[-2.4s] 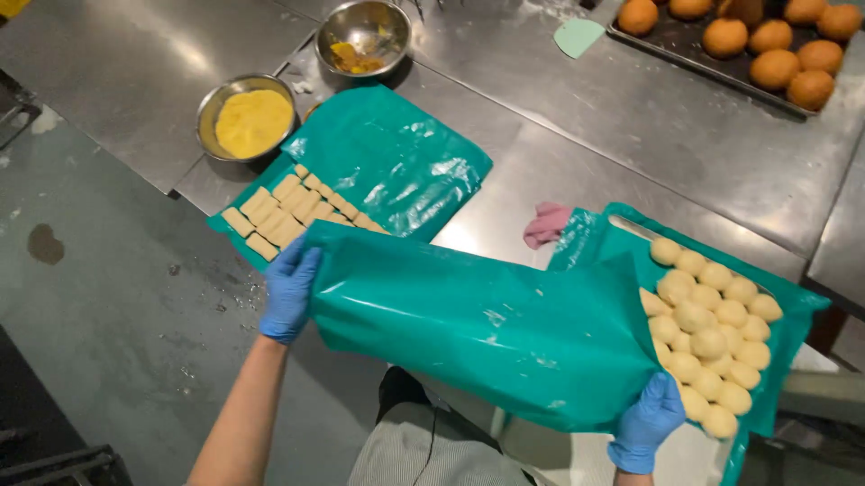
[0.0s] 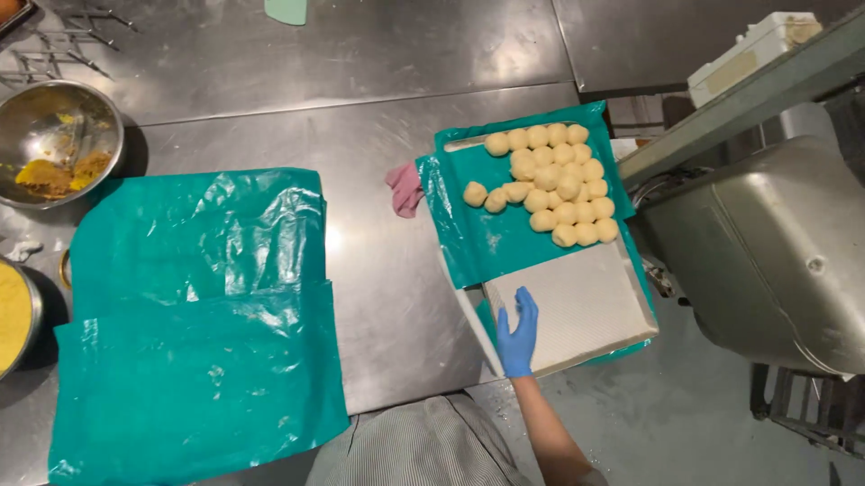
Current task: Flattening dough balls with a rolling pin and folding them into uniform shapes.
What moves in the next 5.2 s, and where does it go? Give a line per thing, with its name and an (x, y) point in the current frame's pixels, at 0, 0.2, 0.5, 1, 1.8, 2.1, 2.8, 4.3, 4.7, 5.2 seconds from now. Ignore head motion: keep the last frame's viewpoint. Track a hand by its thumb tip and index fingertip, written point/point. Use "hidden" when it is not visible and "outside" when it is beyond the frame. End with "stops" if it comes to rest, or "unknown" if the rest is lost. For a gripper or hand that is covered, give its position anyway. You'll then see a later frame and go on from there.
white rolling pin: (478, 332) (478, 332) (478, 332) (478, 332) (478, 332) (484, 327) (416, 348) (411, 355) (413, 385) (392, 287)
dough ball: (568, 186) (568, 186) (559, 177) (564, 225) (405, 331) (405, 343) (408, 350) (404, 330) (407, 342) (402, 345)
right hand: (500, 311)/(518, 291) (548, 255)/(564, 240) (566, 180)/(578, 159) (570, 225)/(567, 193) (464, 327)/(470, 296) (473, 340)/(485, 313) (424, 337)/(423, 311) (422, 356)/(424, 325) (443, 388)/(436, 374) (403, 253)/(403, 225)

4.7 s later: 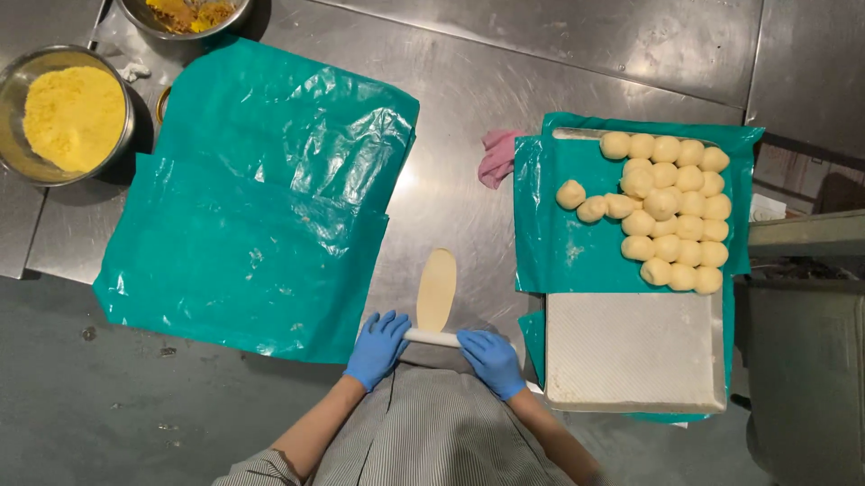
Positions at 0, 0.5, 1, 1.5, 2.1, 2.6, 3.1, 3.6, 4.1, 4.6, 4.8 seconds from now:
white rolling pin: (435, 337) (454, 243) (455, 181) stops
left hand: (406, 345)/(406, 321) (429, 206)/(416, 179) (440, 256)/(443, 229) (434, 287)/(438, 261) (429, 348)/(428, 299) (434, 322)/(427, 283) (434, 297)/(421, 263) (439, 296)/(437, 266) (437, 303)/(433, 274) (439, 311)/(436, 301) (440, 308)/(437, 287)
right hand: (464, 353)/(461, 338) (477, 210)/(488, 181) (446, 262)/(451, 236) (443, 287)/(446, 259) (433, 341)/(451, 297) (437, 322)/(461, 288) (441, 303)/(468, 272) (444, 297)/(462, 267) (443, 309)/(450, 284) (441, 310)/(446, 298) (447, 311)/(446, 302)

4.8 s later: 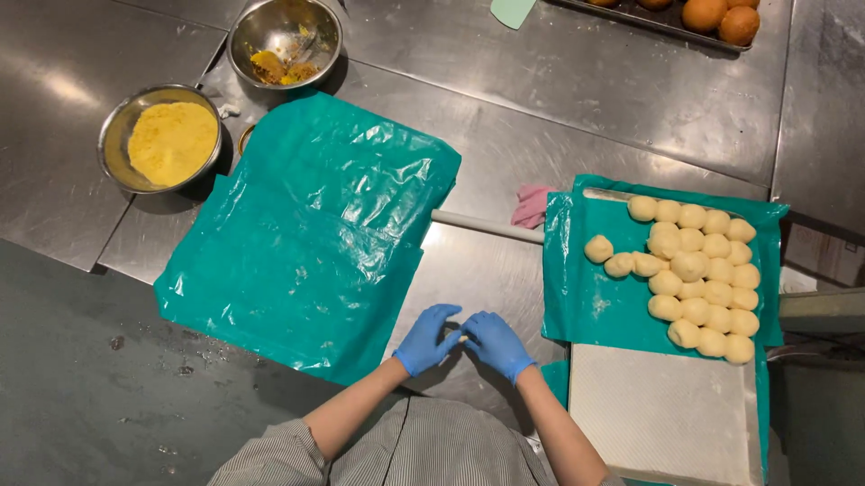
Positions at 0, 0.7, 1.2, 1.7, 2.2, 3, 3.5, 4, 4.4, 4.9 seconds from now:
dough ball: (458, 332) (465, 263) (432, 187) (423, 162) stops
dough ball: (687, 265) (687, 265) (687, 265) (687, 265) (687, 265) (687, 265) (674, 257) (547, 299) (479, 307) (473, 314)
left hand: (460, 337)/(459, 316) (460, 254)/(465, 251) (434, 187)/(431, 182) (426, 159)/(419, 153) (430, 154)/(414, 148) (417, 152)/(406, 148) (440, 161)/(429, 150) (475, 273)/(474, 256) (471, 302)/(472, 294) (495, 316)/(501, 297)
right hand: (465, 343)/(466, 334) (471, 269)/(477, 252) (472, 255)/(477, 243) (480, 268)/(478, 258) (483, 266)/(480, 257) (624, 219)/(633, 210) (662, 249)/(675, 233) (554, 294)/(563, 277) (475, 316)/(489, 296) (529, 259)/(539, 231)

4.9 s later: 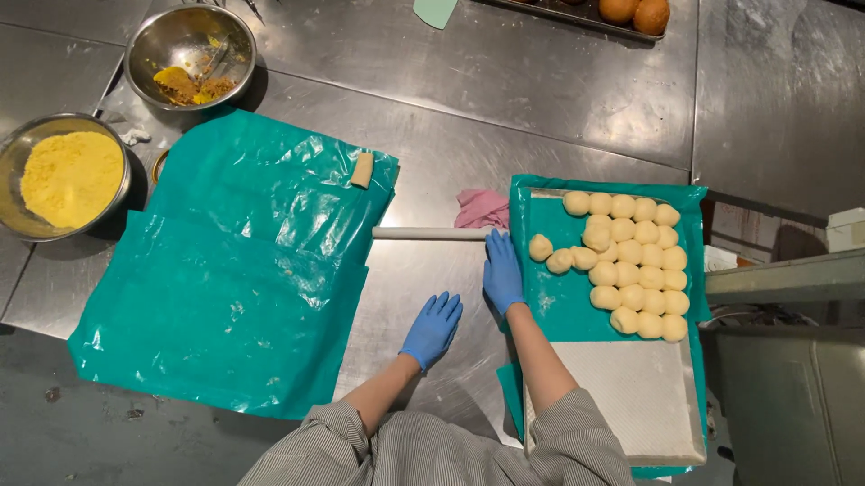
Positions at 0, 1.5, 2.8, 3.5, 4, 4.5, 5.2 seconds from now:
white rolling pin: (438, 234) (442, 279) (450, 330) (471, 335) (490, 339) (508, 343) (508, 343)
dough ball: (435, 324) (433, 300) (444, 309) (445, 314) (438, 321) (435, 329) (442, 322)
left hand: (455, 327)/(460, 306) (424, 256)/(416, 225) (426, 311)/(412, 279) (442, 307)/(433, 277) (450, 319)/(442, 285) (447, 340)/(440, 302) (445, 358)/(441, 321)
right hand: (485, 263)/(492, 235) (459, 269)/(469, 244) (462, 321)/(481, 291) (472, 370)/(481, 361) unknown

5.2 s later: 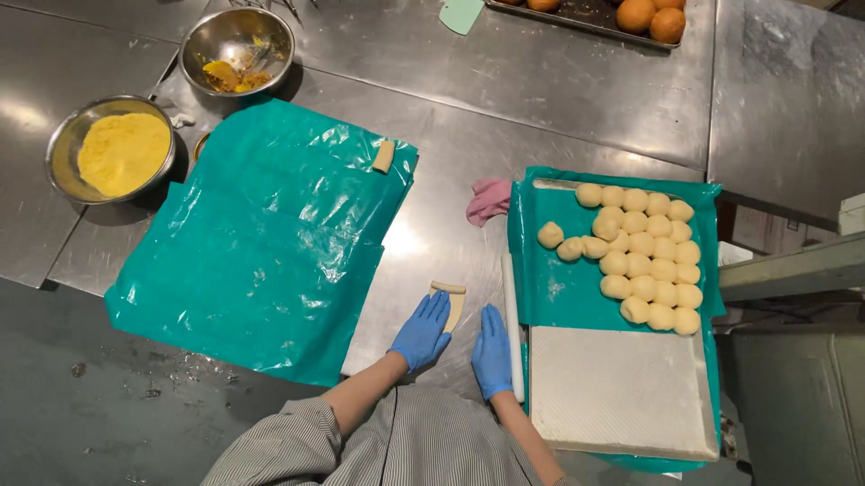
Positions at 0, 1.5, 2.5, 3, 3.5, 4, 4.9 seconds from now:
dough ball: (447, 305) (448, 295) (454, 292) (454, 296) (450, 292) (449, 296) (437, 272)
left hand: (449, 338)/(446, 302) (471, 352)/(461, 312) (446, 312)/(451, 288) (457, 308)/(465, 286) (442, 306)/(443, 281) (442, 306)/(440, 287) (433, 272)/(441, 274)
right hand: (482, 333)/(486, 310) (483, 329)/(486, 307) (481, 330)/(484, 307) (482, 329)/(485, 307) (464, 313)/(473, 288) (450, 307)/(453, 281) (447, 289)/(434, 277)

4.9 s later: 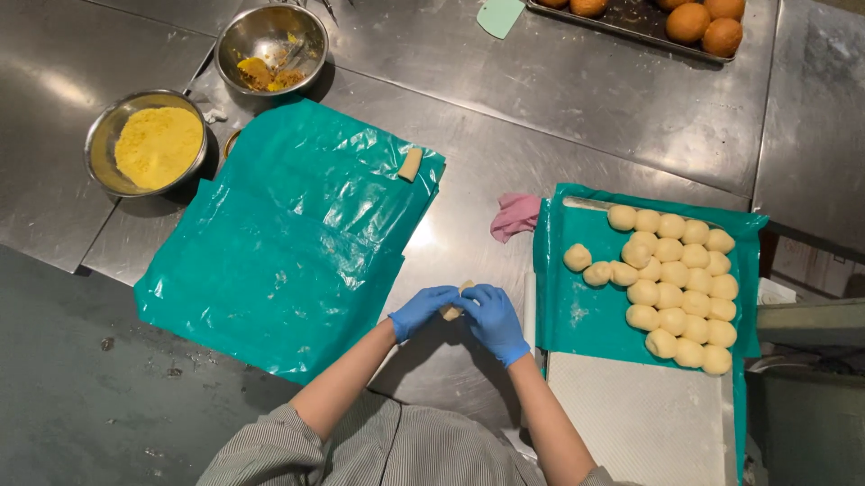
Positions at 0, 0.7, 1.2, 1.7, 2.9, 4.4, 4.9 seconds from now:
white rolling pin: (530, 324) (530, 324) (530, 324) (530, 324) (530, 324) (459, 308) (465, 253)
dough ball: (457, 301) (433, 236) (395, 171) (391, 155) (395, 163) stops
dough ball: (622, 217) (622, 217) (622, 217) (622, 217) (466, 317) (457, 319) (458, 300)
left hand: (453, 298)/(461, 300) (430, 220)/(431, 218) (399, 157)/(396, 156) (397, 146)/(384, 142) (452, 308)/(451, 301) (441, 301)/(442, 275) (460, 220)/(458, 200)
right hand: (466, 319)/(454, 307) (452, 252)/(460, 242) (474, 286)/(478, 279) (490, 268)/(494, 258) (469, 326)/(475, 292) (478, 315)/(497, 290) (479, 269)/(478, 254)

